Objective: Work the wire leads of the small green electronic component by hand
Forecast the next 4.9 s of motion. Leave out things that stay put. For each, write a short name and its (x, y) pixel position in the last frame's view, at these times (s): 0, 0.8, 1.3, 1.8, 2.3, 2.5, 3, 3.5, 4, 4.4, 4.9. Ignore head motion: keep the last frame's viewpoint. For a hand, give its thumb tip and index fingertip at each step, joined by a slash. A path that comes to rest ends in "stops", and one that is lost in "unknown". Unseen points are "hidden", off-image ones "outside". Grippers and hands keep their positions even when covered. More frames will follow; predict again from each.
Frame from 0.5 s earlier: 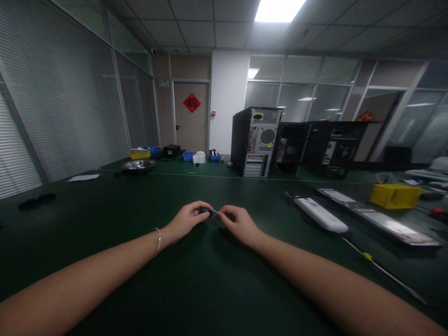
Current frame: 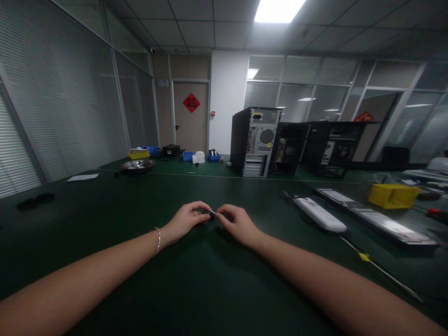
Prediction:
small screwdriver with dark handle: (218, 215) (214, 226) (218, 214) (218, 215) (218, 214) (218, 215) (219, 211) (219, 211) (219, 212) (220, 213) (221, 219)
left hand: (210, 217)/(211, 211) (209, 220)/(217, 210) (207, 213)/(210, 205) (208, 214)/(212, 208) (209, 214)/(213, 208) (210, 214)/(213, 208) (209, 213)/(211, 209) (212, 222)/(211, 216) (213, 224)/(214, 218) (212, 218)/(215, 215) (208, 229)/(214, 212)
right hand: (218, 216)/(215, 217) (216, 226)/(208, 222) (219, 216)/(214, 214) (219, 216)/(215, 215) (219, 216)/(214, 215) (219, 216)/(214, 215) (220, 214)/(215, 212) (220, 214)/(216, 213) (220, 214)/(216, 214) (220, 214)/(216, 214) (219, 232)/(216, 223)

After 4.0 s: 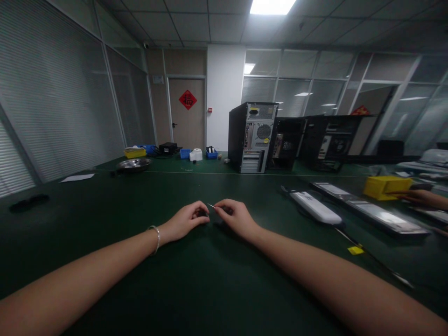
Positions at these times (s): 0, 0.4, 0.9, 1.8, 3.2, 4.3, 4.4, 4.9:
small green and black electronic component: (202, 213) (203, 213) (204, 214) (204, 209) (204, 203) (208, 210) stops
left hand: (210, 220)/(211, 214) (209, 214)/(213, 211) (206, 225)/(212, 209) (207, 220)/(211, 205) (208, 212)/(209, 199) (213, 221)/(214, 204) stops
right hand: (217, 210)/(213, 210) (217, 210)/(213, 211) (216, 228)/(214, 219) (216, 221)/(214, 216) (215, 214)/(215, 199) (216, 215)/(213, 192) (215, 216)/(212, 193) (215, 219)/(210, 197)

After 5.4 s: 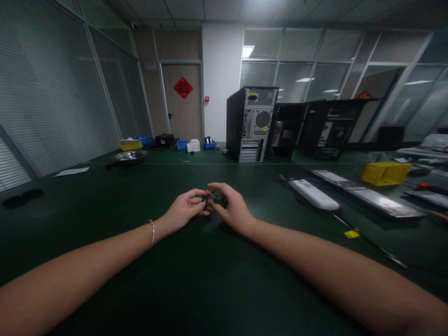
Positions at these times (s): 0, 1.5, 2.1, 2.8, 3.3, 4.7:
left hand: (209, 204)/(211, 196) (209, 207)/(210, 194) (209, 206)/(209, 193) (209, 206)/(209, 192) (209, 205)/(208, 193) (202, 195)/(208, 192)
right hand: (213, 204)/(209, 187) (213, 210)/(208, 199) stops

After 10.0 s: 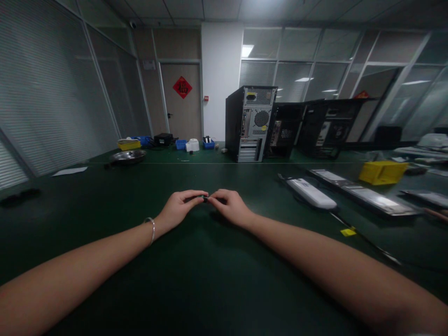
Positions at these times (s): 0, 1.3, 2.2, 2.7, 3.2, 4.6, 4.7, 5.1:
small green and black electronic component: (205, 198) (203, 216) (204, 201) (205, 201) (206, 205) (199, 201) stops
small screwdriver with dark handle: (213, 199) (216, 206) (217, 199) (217, 201) (216, 203) (208, 213) (208, 213) (213, 205)
left hand: (203, 199)/(208, 194) (213, 227)/(205, 215) (207, 211)/(208, 196) (207, 211)/(208, 197) (207, 215)/(209, 198) (202, 207)/(205, 198) (201, 207)/(205, 199) (202, 204)/(206, 195)
right hand: (210, 200)/(207, 202) (213, 218)/(206, 210) (209, 207)/(206, 198) (210, 208)/(208, 201) (208, 211)/(208, 204) (210, 213)/(204, 208) (210, 213)/(204, 208) (213, 209)/(204, 202)

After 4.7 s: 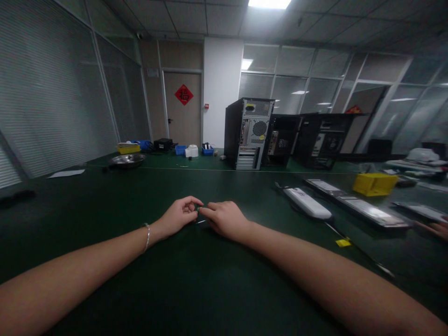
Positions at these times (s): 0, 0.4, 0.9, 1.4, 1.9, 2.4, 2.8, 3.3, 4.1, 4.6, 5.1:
small screwdriver with dark handle: (206, 220) (211, 212) (215, 207) (213, 215) hidden hidden hidden hidden hidden hidden hidden
left hand: (200, 214)/(204, 206) (201, 210)/(205, 202) (202, 206)/(206, 202) (203, 207)/(204, 201) (200, 203)/(206, 197) (202, 209)/(206, 201) (203, 211)/(207, 203) (204, 213)/(207, 206) (201, 205)/(208, 199) (204, 211)/(209, 200) (204, 209)/(206, 203)
right hand: (208, 220)/(203, 215) (212, 216)/(203, 209) (212, 210)/(205, 201) (206, 220)/(204, 214) (210, 204)/(211, 211) (209, 207)/(211, 212) (209, 207)/(209, 210) (209, 211)/(208, 214) (208, 211)/(206, 213) (208, 210)/(206, 211) (209, 205)/(211, 212)

